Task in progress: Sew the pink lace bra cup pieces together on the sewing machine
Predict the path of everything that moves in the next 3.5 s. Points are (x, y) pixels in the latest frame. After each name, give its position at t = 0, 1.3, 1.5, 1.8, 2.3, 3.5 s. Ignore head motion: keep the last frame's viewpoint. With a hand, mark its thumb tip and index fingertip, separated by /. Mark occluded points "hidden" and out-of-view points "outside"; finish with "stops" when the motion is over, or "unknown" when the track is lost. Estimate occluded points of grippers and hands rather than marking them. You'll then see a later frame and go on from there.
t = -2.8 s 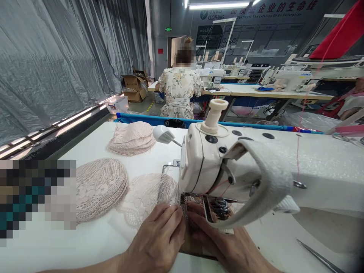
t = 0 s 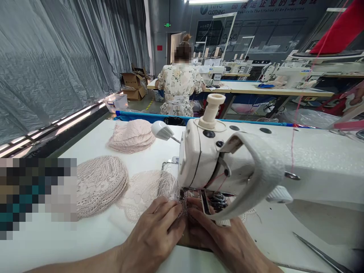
pink lace bra cup piece: (148, 193) (148, 193) (149, 190) (150, 178) (185, 251) (193, 214)
left hand: (182, 223)/(188, 217) (180, 221)/(184, 220) (179, 217)/(183, 215) (177, 205)/(178, 195) (167, 229)/(172, 224) (174, 217)/(176, 220)
right hand: (195, 219)/(187, 210) (194, 224)/(184, 212) (194, 224)/(183, 210) (208, 215)/(204, 206) (208, 224)/(207, 230) (190, 236)/(188, 211)

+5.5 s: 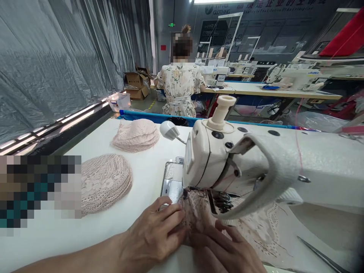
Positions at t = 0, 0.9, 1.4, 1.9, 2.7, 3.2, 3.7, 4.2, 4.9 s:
pink lace bra cup piece: (200, 215) (199, 203) (206, 203) (177, 259) (183, 272) (185, 267) (186, 260) (189, 258) (182, 215)
left hand: (186, 229)/(190, 228) (176, 204)/(187, 205) (182, 214)/(189, 212) unknown

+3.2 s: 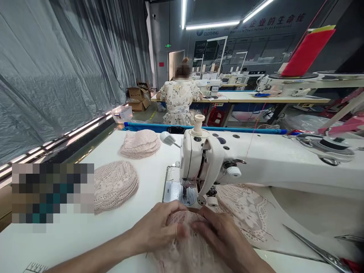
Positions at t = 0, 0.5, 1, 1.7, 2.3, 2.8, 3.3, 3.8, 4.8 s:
pink lace bra cup piece: (185, 246) (185, 243) (188, 238) (182, 207) (182, 201) (183, 202) (182, 203) (182, 203) (176, 179)
left hand: (187, 228)/(185, 226) (181, 208)/(184, 213) (188, 218)/(193, 215) (181, 207)/(182, 207) (181, 221)/(185, 224) (184, 214)/(177, 231) (186, 221)/(180, 232) (182, 224)/(180, 235) (188, 211)/(186, 203)
right hand: (194, 218)/(202, 231) (194, 210)/(205, 229) (195, 218)/(191, 216) (191, 235)/(187, 209) (200, 230)/(189, 232) (197, 230)/(188, 228) (199, 229)/(192, 237) (197, 228)/(190, 236) (193, 209)/(189, 193)

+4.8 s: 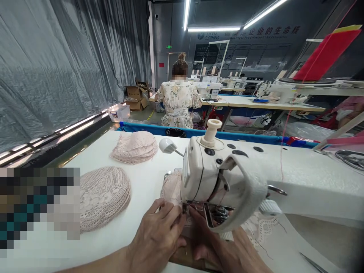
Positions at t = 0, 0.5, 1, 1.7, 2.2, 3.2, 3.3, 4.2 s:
pink lace bra cup piece: (175, 193) (172, 197) (170, 193) (157, 212) outside outside outside (143, 255)
left hand: (188, 234)/(186, 224) (169, 223)/(171, 222) (165, 215)/(169, 216) (152, 238)/(159, 235) unknown
right hand: (195, 236)/(190, 212) (190, 267)/(184, 232) (193, 249)/(188, 225) outside/(186, 229) outside outside outside (199, 269)/outside

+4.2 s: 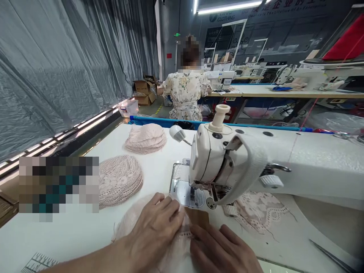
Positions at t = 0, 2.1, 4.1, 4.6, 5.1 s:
pink lace bra cup piece: (156, 227) (164, 184) hidden hidden hidden
pink lace bra cup piece: (259, 210) (259, 210) (252, 213) hidden hidden
left hand: (178, 215)/(182, 221) (189, 210)/(189, 218) unknown

